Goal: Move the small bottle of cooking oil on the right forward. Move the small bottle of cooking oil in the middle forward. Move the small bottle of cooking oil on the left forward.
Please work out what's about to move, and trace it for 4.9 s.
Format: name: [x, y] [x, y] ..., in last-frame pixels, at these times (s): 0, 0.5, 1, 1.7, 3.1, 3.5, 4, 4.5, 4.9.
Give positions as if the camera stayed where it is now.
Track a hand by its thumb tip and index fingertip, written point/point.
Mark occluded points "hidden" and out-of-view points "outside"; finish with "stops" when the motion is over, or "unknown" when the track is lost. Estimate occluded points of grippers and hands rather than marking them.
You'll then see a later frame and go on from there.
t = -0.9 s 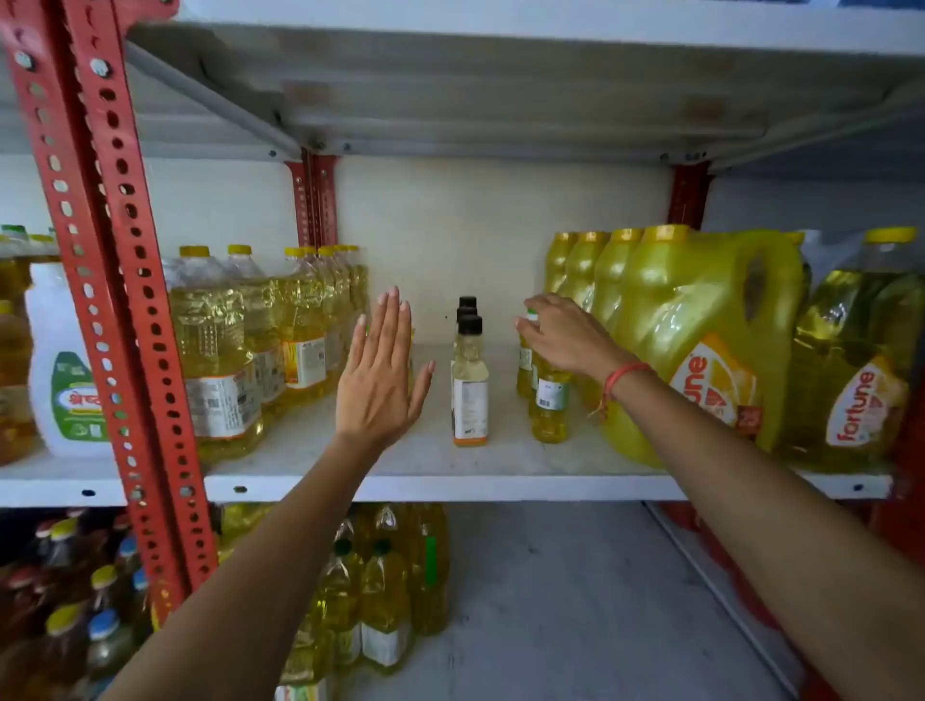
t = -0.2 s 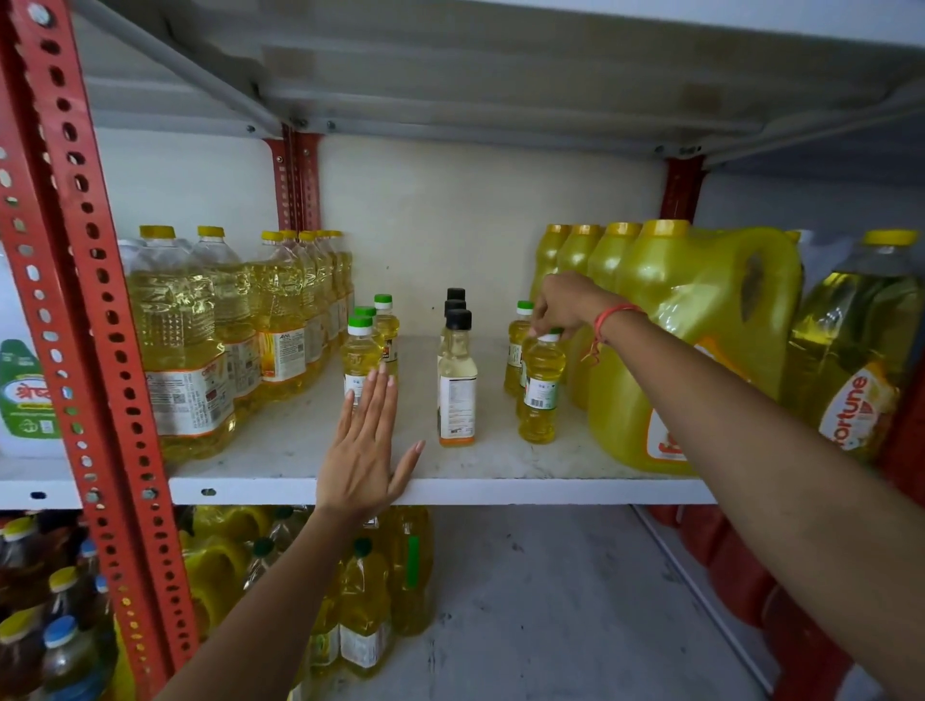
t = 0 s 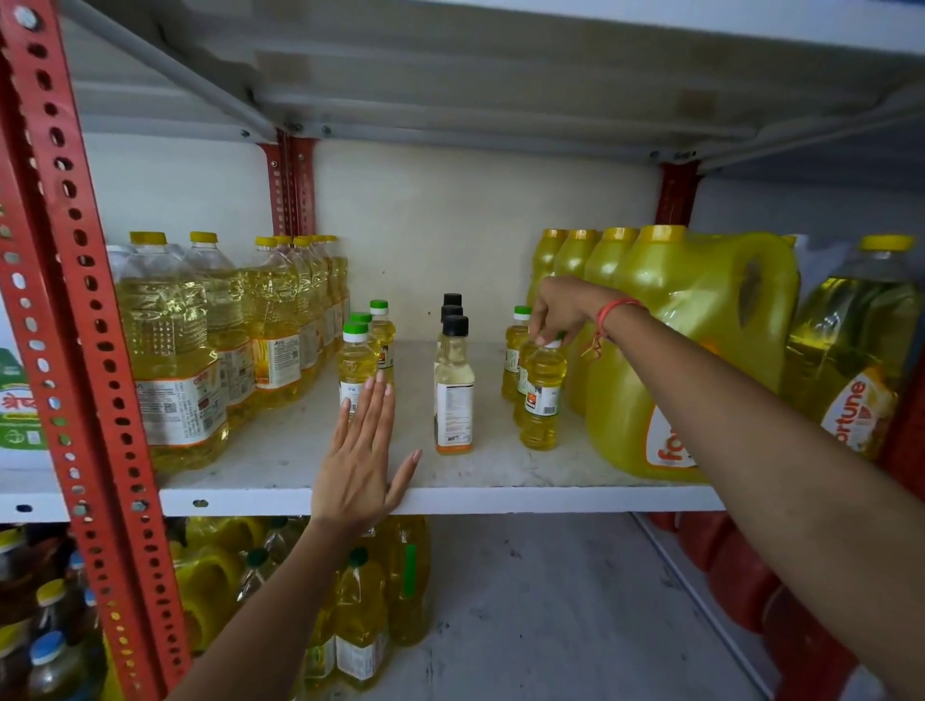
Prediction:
small green-capped oil bottle: [542, 397] [540, 399] [549, 406] [560, 423] stops
small black-capped square oil bottle: [454, 392] [454, 392] [454, 392] [454, 392] [447, 395] [447, 409] [452, 416] stops
left hand: [419, 445]/[388, 388] [421, 446]/[389, 389] [419, 443]/[388, 386] [419, 443]/[386, 388] [375, 437]/[349, 380] [370, 438]/[345, 379] [369, 439]/[344, 380] [326, 439]/[293, 380] [325, 440]/[297, 380]
right hand: [543, 349]/[535, 340] [546, 352]/[540, 340] [552, 358]/[546, 343] [562, 366]/[556, 353] [444, 345]/[450, 329] [442, 351]/[448, 338] [447, 353]/[451, 341] [385, 319]/[415, 306] [322, 324]/[356, 320]

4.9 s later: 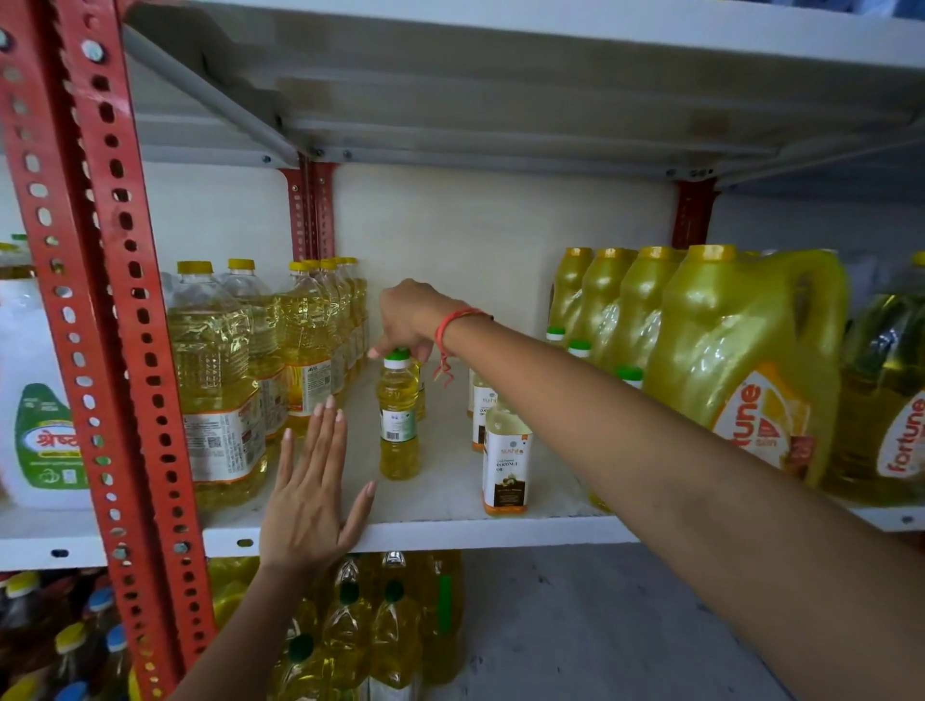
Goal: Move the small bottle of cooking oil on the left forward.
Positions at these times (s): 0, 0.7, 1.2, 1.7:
small green-capped oil bottle: [397, 419] [394, 420] [398, 445] [391, 450]
left hand: [374, 473]/[341, 410] [348, 470]/[332, 413] stops
right hand: [368, 352]/[401, 347] [378, 373]/[386, 348] [387, 388]/[388, 376] [376, 391]/[376, 382]

